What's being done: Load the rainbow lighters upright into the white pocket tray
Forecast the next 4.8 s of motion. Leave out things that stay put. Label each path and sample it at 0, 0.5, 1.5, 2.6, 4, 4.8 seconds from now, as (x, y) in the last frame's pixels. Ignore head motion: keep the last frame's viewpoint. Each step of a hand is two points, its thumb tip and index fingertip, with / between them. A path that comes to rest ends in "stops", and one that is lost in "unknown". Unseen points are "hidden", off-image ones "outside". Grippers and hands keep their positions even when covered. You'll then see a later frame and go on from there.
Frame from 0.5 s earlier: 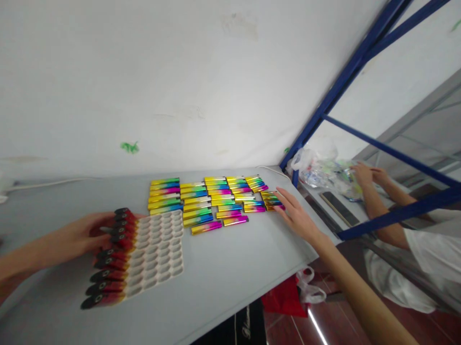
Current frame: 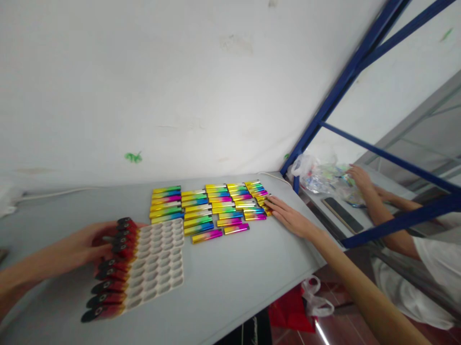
rainbow lighter: (252, 182) (253, 183) hidden (200, 207) (139, 226) (139, 226)
left hand: (122, 248)/(135, 239) (121, 247)/(139, 236) (124, 251)/(146, 234) (126, 253)/(146, 237) (127, 254)/(136, 246) (129, 252)/(138, 246)
right hand: (274, 213)/(265, 200) (256, 180)/(260, 178) unknown

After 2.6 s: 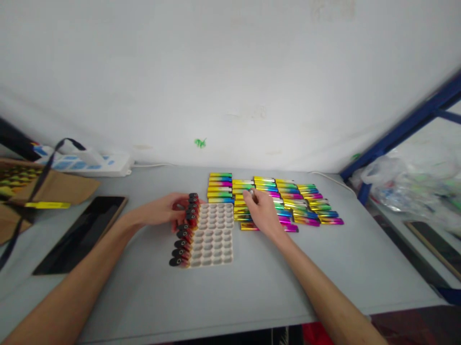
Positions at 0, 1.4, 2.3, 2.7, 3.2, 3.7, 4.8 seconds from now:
rainbow lighter: (253, 195) (202, 200) stops
left hand: (191, 219)/(204, 210) (192, 220)/(198, 215) stops
right hand: (242, 190)/(253, 205) (221, 235)/(218, 225) (228, 246)/(219, 234) (229, 245)/(218, 234) (217, 238)/(214, 235) (213, 229)/(216, 232) (214, 228)/(213, 233)

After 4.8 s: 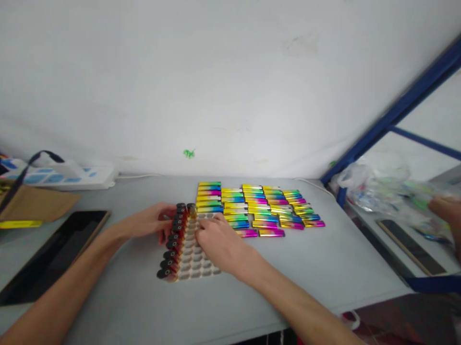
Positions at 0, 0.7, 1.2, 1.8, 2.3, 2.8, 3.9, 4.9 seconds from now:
rainbow lighter: (272, 188) (271, 186) (271, 185) (253, 186) (237, 203) (232, 200) (195, 215) (191, 215)
rainbow lighter: (252, 186) (252, 186) (252, 186) (252, 186) (252, 186) (252, 186) (252, 186) (259, 174)
right hand: (203, 239)/(202, 245) (257, 192)/(256, 192) (270, 186)/(273, 186) (255, 176)/(251, 183) (227, 198)/(240, 216) (225, 201)/(230, 212) (192, 223)/(203, 218) (264, 173)/(266, 172)

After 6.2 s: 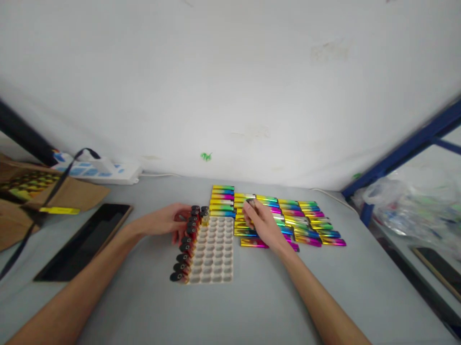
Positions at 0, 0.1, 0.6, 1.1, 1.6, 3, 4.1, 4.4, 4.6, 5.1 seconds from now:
rainbow lighter: (251, 205) (243, 209) (207, 224) (206, 221) stops
rainbow lighter: (245, 196) (245, 196) (245, 196) (245, 196) (245, 194) (248, 208) (208, 228) (207, 226) (205, 230) (203, 229)
right hand: (244, 202)/(247, 217) (239, 208)/(241, 220) (204, 227)/(206, 229) (200, 228)/(210, 225) (246, 195)/(246, 197) (239, 200)/(249, 220) (209, 228)/(210, 228) (200, 232)/(209, 230) (202, 236)/(211, 232) (227, 203)/(227, 202)

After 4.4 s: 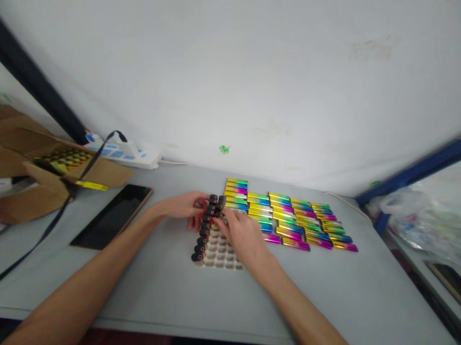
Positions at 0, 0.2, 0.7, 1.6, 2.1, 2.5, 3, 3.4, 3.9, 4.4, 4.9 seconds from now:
rainbow lighter: (236, 193) (236, 193) (235, 194) (258, 190) (265, 204) (274, 203) (264, 216) (257, 215) (226, 224) (218, 221) (216, 222)
left hand: (215, 220)/(216, 217) (213, 219)/(214, 217) (211, 221)/(214, 216) (209, 222)/(213, 217) (208, 221)/(214, 215) (202, 220)/(214, 215) (209, 220)/(216, 214) (208, 222)/(215, 216) (209, 222)/(217, 217) (211, 221)/(214, 216) (205, 217)/(210, 212)
right hand: (214, 222)/(221, 221) (216, 225)/(224, 223) (239, 197)/(239, 197) (263, 195)/(263, 193) (273, 197)/(265, 201) (273, 197)/(263, 203) (257, 209)/(264, 224) (251, 211)/(252, 219) (225, 224)/(227, 232) (211, 226)/(219, 227) (311, 211)/(309, 218)

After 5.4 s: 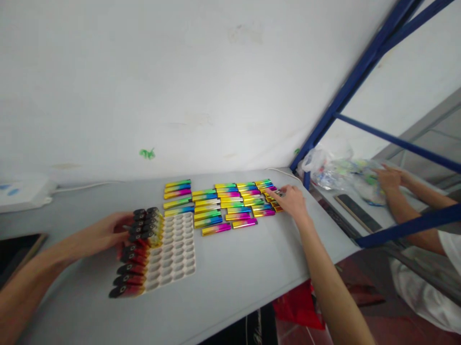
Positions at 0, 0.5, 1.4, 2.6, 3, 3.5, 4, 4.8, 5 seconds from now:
rainbow lighter: (274, 193) (275, 188) hidden (159, 240) (154, 249) (149, 246) stops

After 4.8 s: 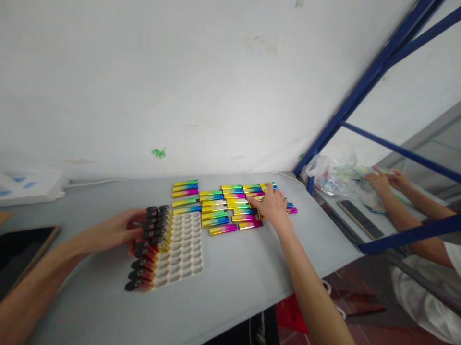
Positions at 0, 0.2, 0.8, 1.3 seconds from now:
rainbow lighter: (258, 198) (259, 197) (233, 193) (221, 208)
right hand: (250, 198)/(266, 187) (252, 196)/(265, 184) (231, 180)/(227, 187) (212, 203)/(224, 218)

